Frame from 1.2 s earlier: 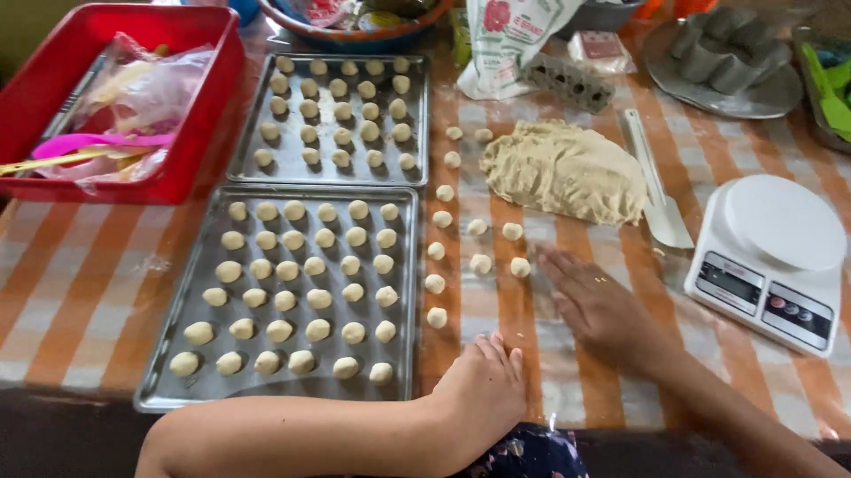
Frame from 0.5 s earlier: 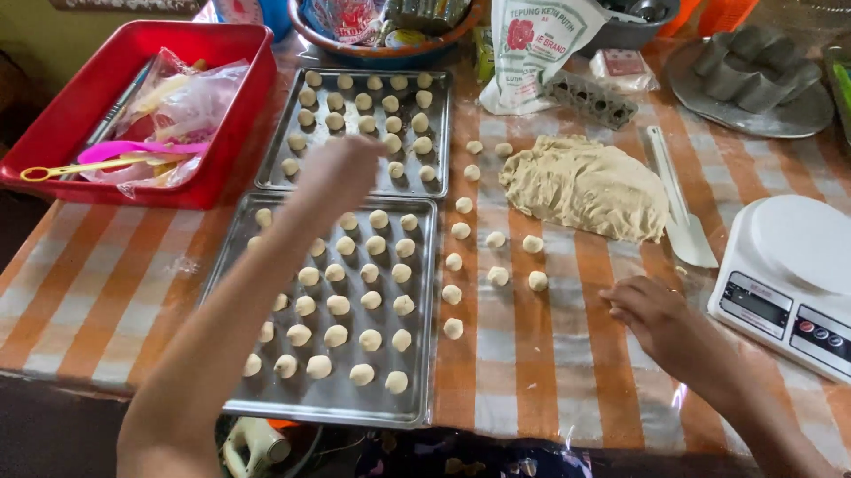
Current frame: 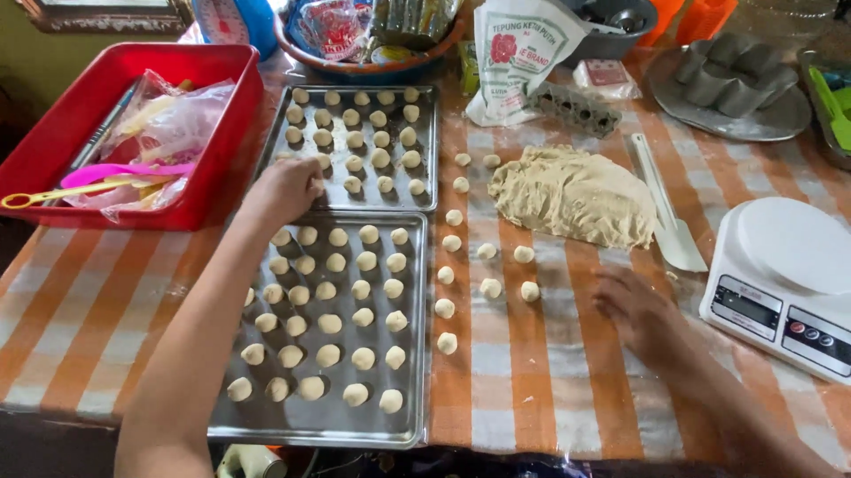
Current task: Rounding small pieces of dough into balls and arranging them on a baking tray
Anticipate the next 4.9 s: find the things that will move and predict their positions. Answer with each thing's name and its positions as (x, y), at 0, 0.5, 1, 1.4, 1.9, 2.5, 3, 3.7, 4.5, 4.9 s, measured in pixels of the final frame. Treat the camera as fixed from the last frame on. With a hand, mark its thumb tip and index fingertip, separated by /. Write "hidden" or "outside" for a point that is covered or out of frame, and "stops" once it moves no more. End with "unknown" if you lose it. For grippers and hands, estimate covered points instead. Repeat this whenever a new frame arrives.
small dough ball: (316, 185) (316, 185) (316, 185) (316, 185) (304, 185) hidden hidden (297, 184) stops
small dough ball: (386, 185) (386, 185) (386, 185) (386, 185) (386, 185) (386, 185) (386, 185) (377, 184) (368, 184) (366, 185)
left hand: (315, 183)/(320, 186) (285, 190)/(298, 174) (277, 186)/(284, 179) (276, 182)/(276, 178) (311, 186)/(317, 188) (354, 184)/(359, 184) (361, 189)/(368, 175) (368, 197)/(370, 190) stops
right hand: (596, 307)/(593, 297) (593, 304)/(577, 272) (582, 300)/(566, 268) (587, 308)/(576, 271) (576, 329)/(554, 294) (569, 314)/(548, 277) (574, 302)/(567, 260) (585, 304)/(570, 268) (585, 294)/(579, 248) (582, 291)/(584, 243)

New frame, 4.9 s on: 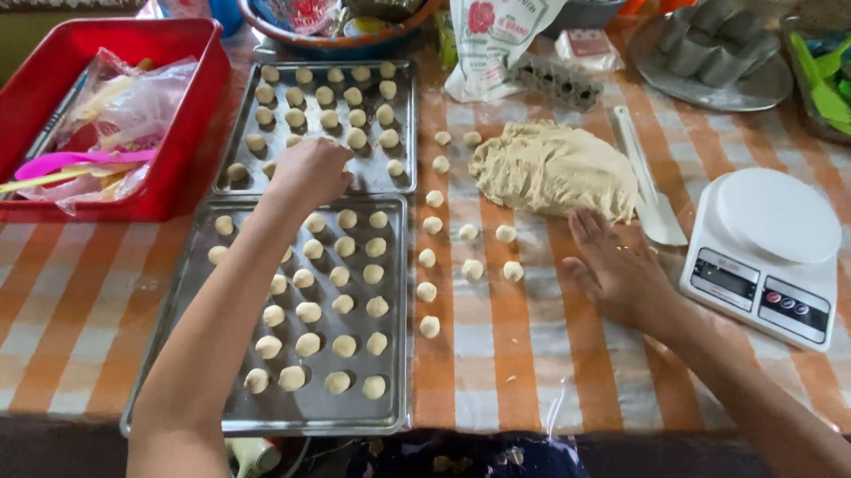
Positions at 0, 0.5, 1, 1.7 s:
small dough ball: (433, 199) (400, 182) (372, 167) (367, 166)
left hand: (347, 179)/(344, 168) (442, 206)/(439, 200) (372, 170)/(381, 169) (496, 349)/(506, 359)
right hand: (563, 268)/(565, 219) (549, 303)/(545, 250) (537, 293)/(538, 236) (547, 266)/(556, 213)

